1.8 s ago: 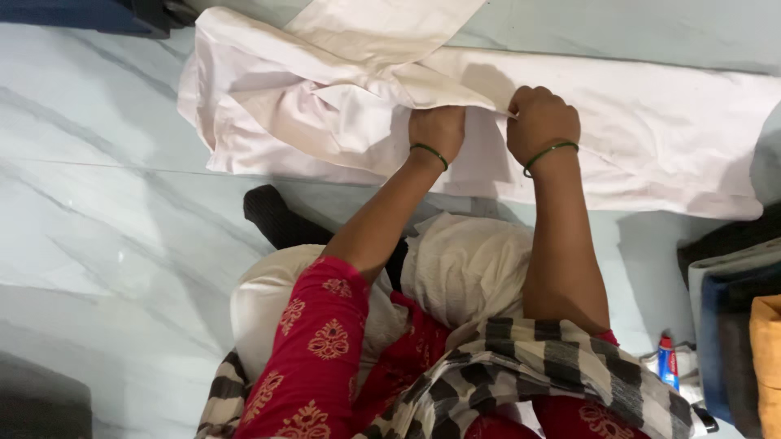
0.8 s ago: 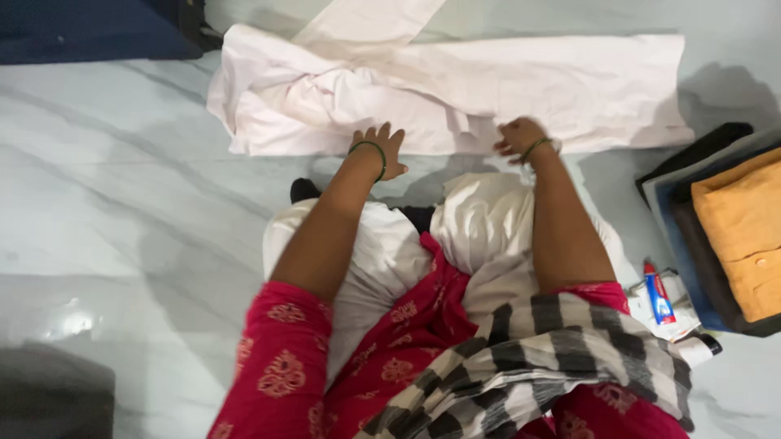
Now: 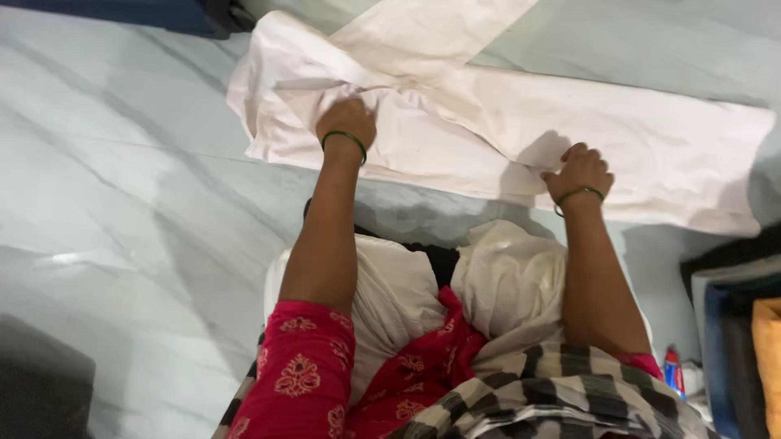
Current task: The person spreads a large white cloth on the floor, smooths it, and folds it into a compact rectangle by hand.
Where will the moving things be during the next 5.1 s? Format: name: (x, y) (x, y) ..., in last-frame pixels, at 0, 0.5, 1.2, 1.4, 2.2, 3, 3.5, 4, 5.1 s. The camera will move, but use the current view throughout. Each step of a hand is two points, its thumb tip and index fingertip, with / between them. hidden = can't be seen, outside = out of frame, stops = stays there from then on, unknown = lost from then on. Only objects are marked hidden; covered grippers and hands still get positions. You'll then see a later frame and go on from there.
white long-sleeved shirt: (488, 134) (491, 131) (477, 133) (482, 131) (500, 134) (468, 141) (466, 127) (502, 142) (486, 147)
left hand: (376, 112)/(362, 107) (384, 114)/(381, 106) outside unknown
right hand: (538, 178)/(566, 161) (480, 176)/(484, 146) (477, 174)/(473, 153) (475, 172)/(471, 148) (495, 174)/(504, 141) (490, 182)/(505, 140) (460, 157)/(472, 114) (571, 136)/(616, 126) (549, 105)/(563, 115)

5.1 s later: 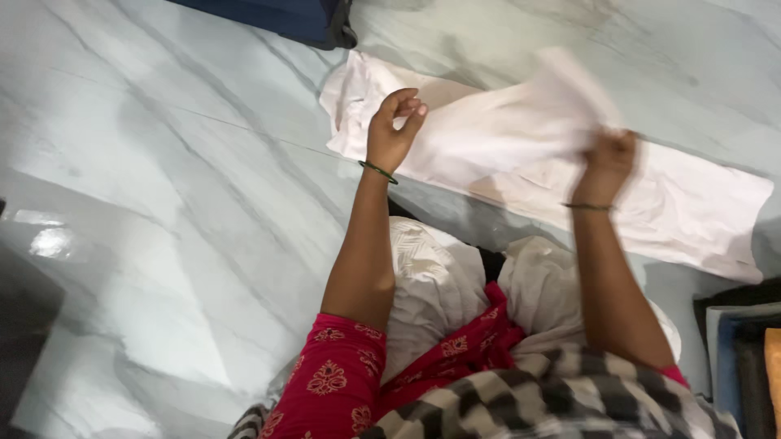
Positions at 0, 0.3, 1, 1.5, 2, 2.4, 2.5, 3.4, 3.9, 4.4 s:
white long-sleeved shirt: (531, 165) (535, 155) (548, 149) (552, 146) (599, 123) (556, 137) (547, 146) (553, 149) (580, 145) (610, 144)
left hand: (422, 110)/(413, 91) (442, 126)/(429, 92) (423, 85)/(422, 71) (512, 202)/(521, 163) (501, 155)/(500, 110) (452, 142)/(468, 106) (452, 161)/(471, 125) (478, 163)/(488, 130) (497, 172)/(498, 128) (503, 185)/(487, 126)
right hand: (593, 135)/(605, 145) (622, 185)/(648, 188) (632, 204)/(671, 215) (643, 169)/(697, 148) (630, 201)/(719, 163) (727, 208)/(746, 199) (696, 210)/(682, 211) (685, 213)/(674, 218) (524, 174)/(548, 141) (633, 173)/(676, 180)

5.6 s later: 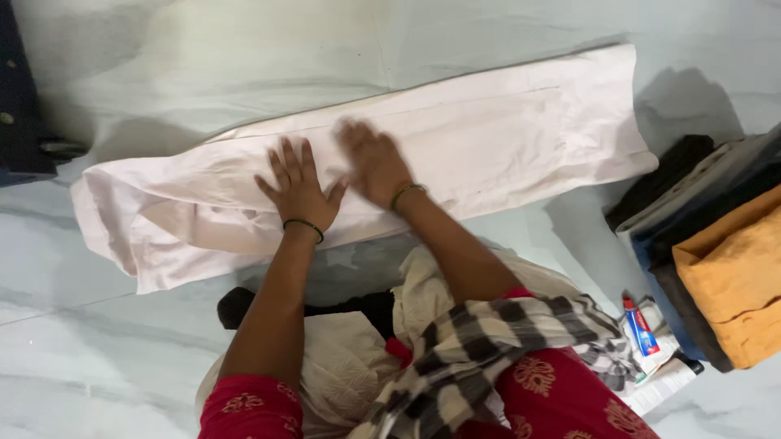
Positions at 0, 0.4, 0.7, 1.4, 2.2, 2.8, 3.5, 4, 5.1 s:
left hand: (336, 175)/(291, 140) (338, 185)/(285, 142) (335, 187)/(282, 144) (353, 171)/(321, 138) (359, 168)/(319, 136) (359, 169)/(319, 136) (352, 179)/(326, 140) (358, 169)/(327, 135) (304, 165)/(264, 132)
right hand: (347, 166)/(355, 124) (458, 112)/(488, 79) (520, 114)/(556, 92) (355, 170)/(362, 126) (477, 100)/(513, 70) (500, 163)/(520, 121) (346, 181)/(346, 132) (554, 89)/(594, 62) (350, 180)/(352, 132)

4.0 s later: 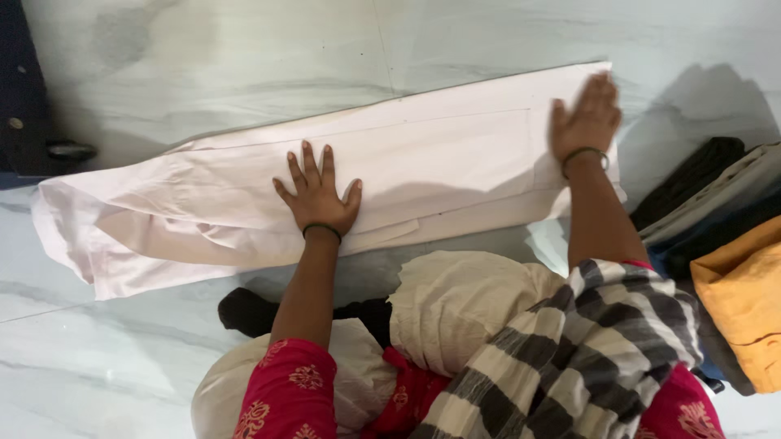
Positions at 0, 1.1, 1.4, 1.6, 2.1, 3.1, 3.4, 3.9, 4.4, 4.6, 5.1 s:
white long-sleeved shirt: (348, 183) (348, 183) (348, 183) (348, 183) (348, 183) (348, 183) (355, 187) (347, 177) (288, 191) (274, 191) (266, 192)
left hand: (358, 182)/(326, 147) (303, 177)/(262, 144) (203, 186)/(152, 177) (216, 177)/(162, 172) outside (442, 296)/(431, 246) (424, 260)/(415, 213) (425, 248)/(414, 210) (382, 195)/(375, 175) (377, 194)/(365, 173) (331, 187)/(301, 155)
right hand: (555, 103)/(595, 76) (349, 193)/(352, 144) (348, 190)/(355, 144) (352, 184)/(361, 140) (399, 193)/(405, 168) (589, 192)/(577, 200) (580, 173)/(589, 190) (579, 156)/(589, 157) (437, 196)/(438, 157) (394, 246)/(379, 216) (471, 200)/(467, 162)

